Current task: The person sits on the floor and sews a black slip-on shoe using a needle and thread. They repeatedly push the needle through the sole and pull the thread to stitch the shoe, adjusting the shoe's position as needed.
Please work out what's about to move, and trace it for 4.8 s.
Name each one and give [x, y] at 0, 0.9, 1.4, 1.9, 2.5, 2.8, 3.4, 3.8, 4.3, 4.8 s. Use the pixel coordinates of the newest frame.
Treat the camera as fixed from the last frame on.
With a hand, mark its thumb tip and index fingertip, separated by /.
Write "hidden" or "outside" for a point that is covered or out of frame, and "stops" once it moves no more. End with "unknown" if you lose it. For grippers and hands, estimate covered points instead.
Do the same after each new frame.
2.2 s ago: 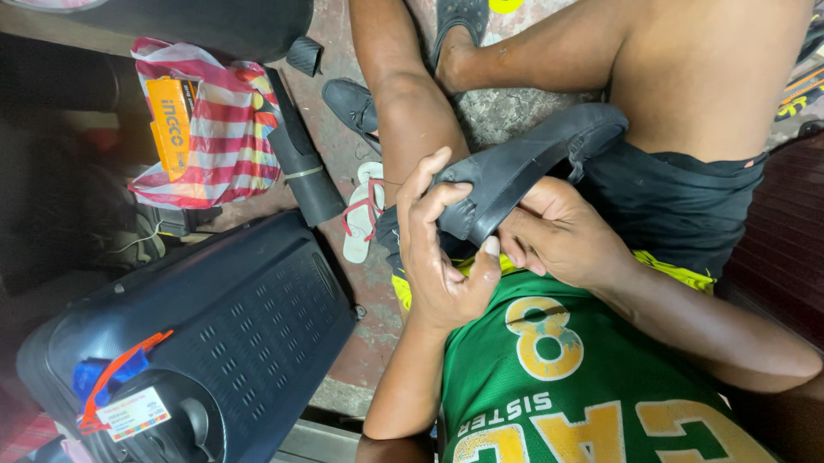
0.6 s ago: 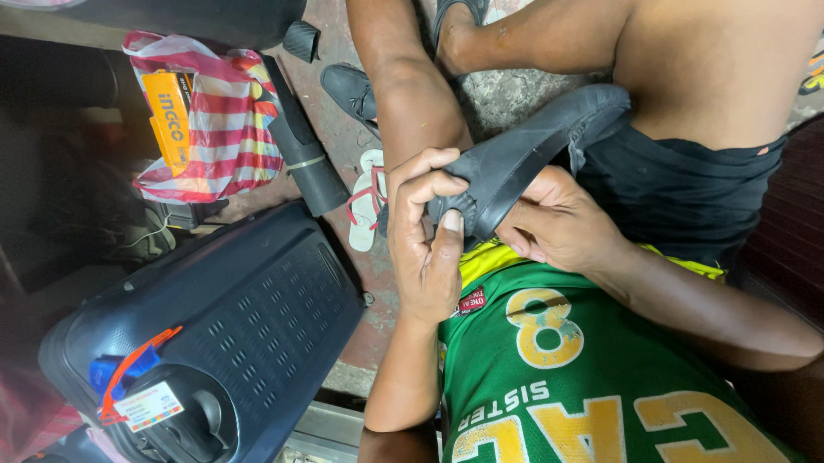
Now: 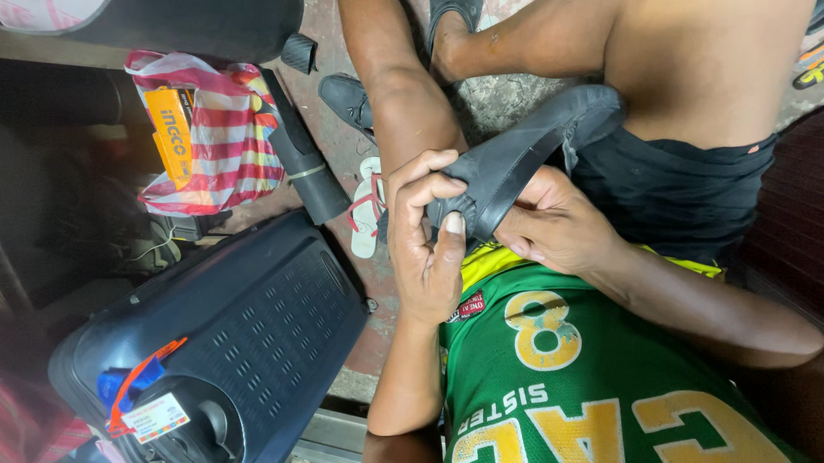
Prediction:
right hand: [487, 217]/[476, 214] [486, 215]/[480, 222] [485, 214]/[482, 225] [491, 216]/[485, 226] [493, 212]/[495, 229] [497, 213]/[489, 222] [492, 207]/[484, 218] [494, 212]/[483, 219] [490, 208]/[478, 205] [491, 203]/[476, 200]

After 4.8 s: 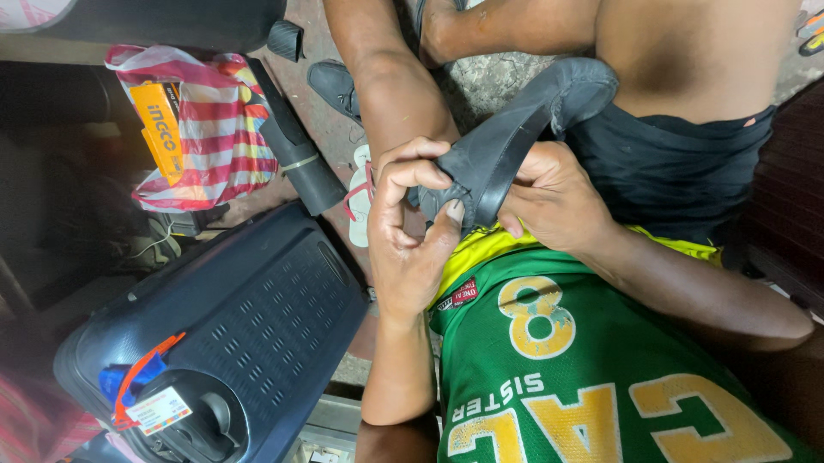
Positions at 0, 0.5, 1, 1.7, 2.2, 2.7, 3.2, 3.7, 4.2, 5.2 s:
black slip-on shoe: [510, 134] [510, 134] [511, 131] [508, 136] [507, 136] [506, 136] [506, 138] [507, 136] [517, 152] [519, 151]
left hand: [459, 209]/[444, 193] [458, 206]/[443, 190] [457, 205]/[441, 194] [460, 208]/[430, 199] [460, 211]/[432, 202] [458, 206]/[430, 198] [459, 212]/[432, 198] [463, 219]/[434, 201] [473, 236]/[446, 219] [479, 234]/[448, 222]
right hand: [481, 189]/[466, 186] [485, 185]/[468, 183] [485, 184]/[466, 183] [480, 184]/[464, 173] [480, 190]/[465, 176] [483, 193]/[461, 183] [486, 191]/[459, 182] [484, 197]/[461, 187] [496, 225]/[469, 207] [496, 213]/[483, 216]

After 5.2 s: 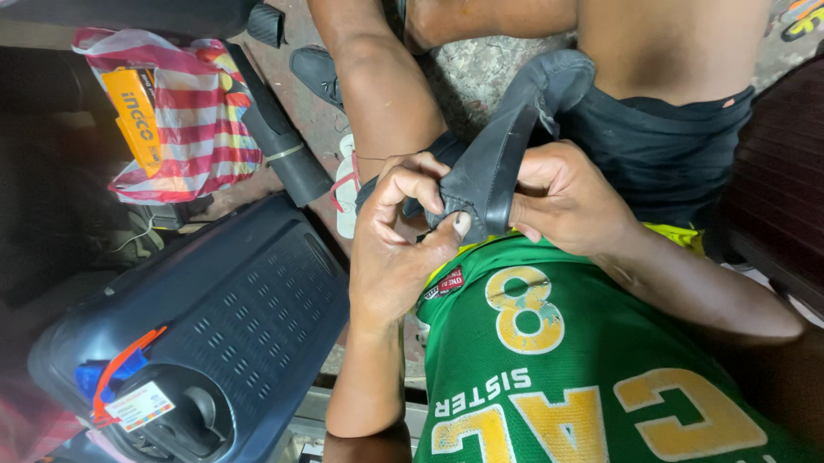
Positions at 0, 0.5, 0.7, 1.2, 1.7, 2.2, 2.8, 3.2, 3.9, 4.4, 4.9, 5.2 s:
black slip-on shoe: [507, 139] [509, 139] [507, 135] [504, 138] [507, 137] [506, 140] [510, 141] [505, 140] [509, 140] [526, 138] [520, 126] [512, 131]
left hand: [467, 224]/[435, 213] [471, 221]/[443, 208] [467, 218]/[439, 209] [466, 219]/[436, 207] [471, 221]/[440, 207] [471, 226]/[442, 211] [475, 229]/[446, 213] [472, 225]/[443, 211] [477, 218]/[444, 209] [492, 232]/[462, 219] [484, 238]/[453, 232] [472, 231]/[444, 231]
right hand: [484, 203]/[471, 206] [495, 194]/[475, 182] [497, 196]/[479, 189] [493, 197]/[477, 193] [494, 204]/[474, 198] [494, 206]/[484, 199] [498, 202]/[487, 195] [499, 194]/[488, 196] [501, 194]/[484, 185] [525, 197]/[503, 185] [513, 219]/[506, 211] [505, 215]/[495, 208]

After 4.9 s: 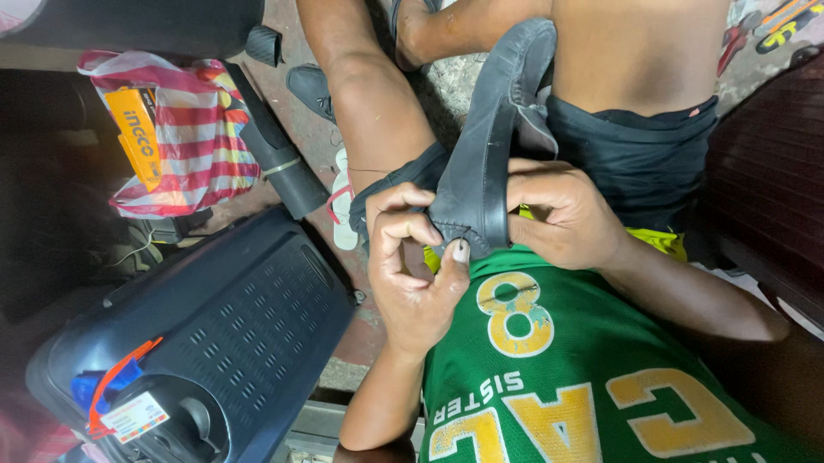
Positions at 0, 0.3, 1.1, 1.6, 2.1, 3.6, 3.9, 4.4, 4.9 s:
black slip-on shoe: [492, 136] [485, 141] [503, 136] [513, 132] [510, 131] [483, 149] [467, 161] [465, 171] [467, 177]
left hand: [462, 243]/[432, 237] [450, 236]/[424, 237] [461, 250]/[427, 244] [454, 251]/[426, 244] [460, 248]/[429, 242] [453, 250]/[421, 237] [440, 246]/[409, 236] [439, 253]/[411, 245] [441, 256]/[411, 246]
right hand: [490, 224]/[482, 216] [482, 220]/[472, 214] [498, 214]/[481, 214] [500, 221]/[482, 221] [491, 222]/[489, 207] [482, 228]/[462, 221] [470, 224]/[455, 217] [475, 229]/[447, 216] [477, 231]/[448, 213]

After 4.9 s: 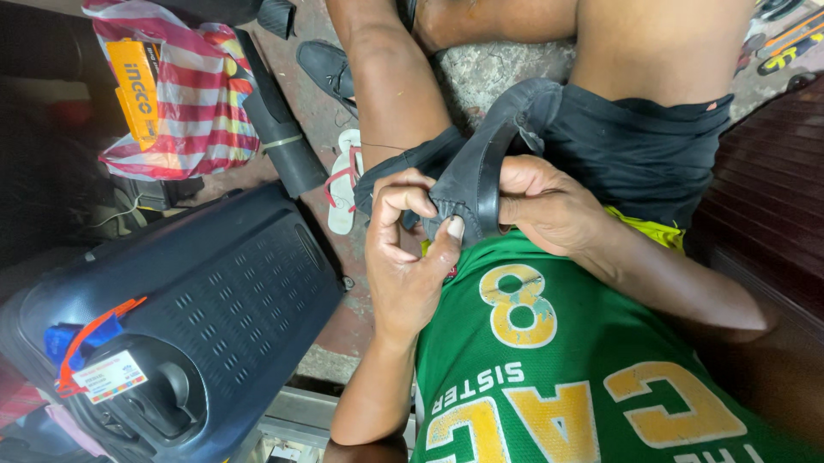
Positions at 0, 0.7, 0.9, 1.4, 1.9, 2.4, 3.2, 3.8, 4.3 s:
black slip-on shoe: [488, 152] [490, 155] [491, 154] [486, 155] [500, 142] [500, 145] [472, 151] [441, 184] [440, 222]
left hand: [457, 228]/[428, 215] [465, 226]/[433, 215] [464, 226]/[433, 215] [460, 223]/[429, 212] [466, 237]/[437, 223] [459, 233]/[432, 223] [434, 234]/[409, 226] [403, 234]/[377, 222] [364, 209]/[349, 193]
right hand: [491, 209]/[463, 191] [496, 213]/[464, 191] [485, 210]/[463, 194] [485, 209]/[458, 191] [486, 203]/[476, 197] [483, 212]/[473, 202] [477, 212]/[479, 214] [492, 229]/[475, 207] [450, 218]/[423, 189]

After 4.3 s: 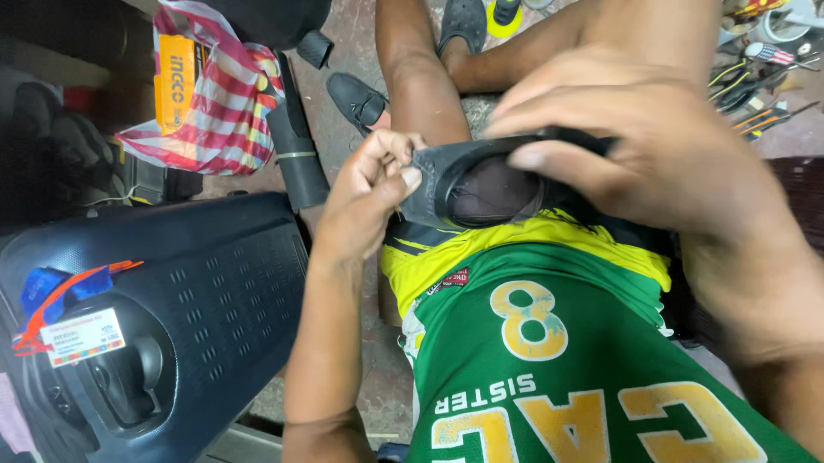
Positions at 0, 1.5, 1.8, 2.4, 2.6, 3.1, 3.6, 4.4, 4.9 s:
black slip-on shoe: [496, 183] [577, 154] [578, 153] [590, 158] [593, 160] [603, 148] [605, 148] [629, 147] [636, 150]
sewing needle with black thread: hidden [589, 59] [600, 45] hidden hidden hidden [790, 7] [653, 119] [644, 116]
left hand: [415, 178]/[404, 163] [539, 149]/[574, 55] [542, 143]/[576, 60] [559, 114]/[580, 53] [567, 117]/[591, 60] [576, 110]/[603, 51] [567, 111]/[590, 47] [602, 132]/[588, 84] [612, 134]/[598, 85]
right hand: [524, 158]/[506, 129] [613, 21]/[607, 39] outside/[632, 25] [641, 8]/[635, 25] [666, 10]/[656, 25] outside outside [689, 122]/[687, 101] [677, 134]/[674, 105]

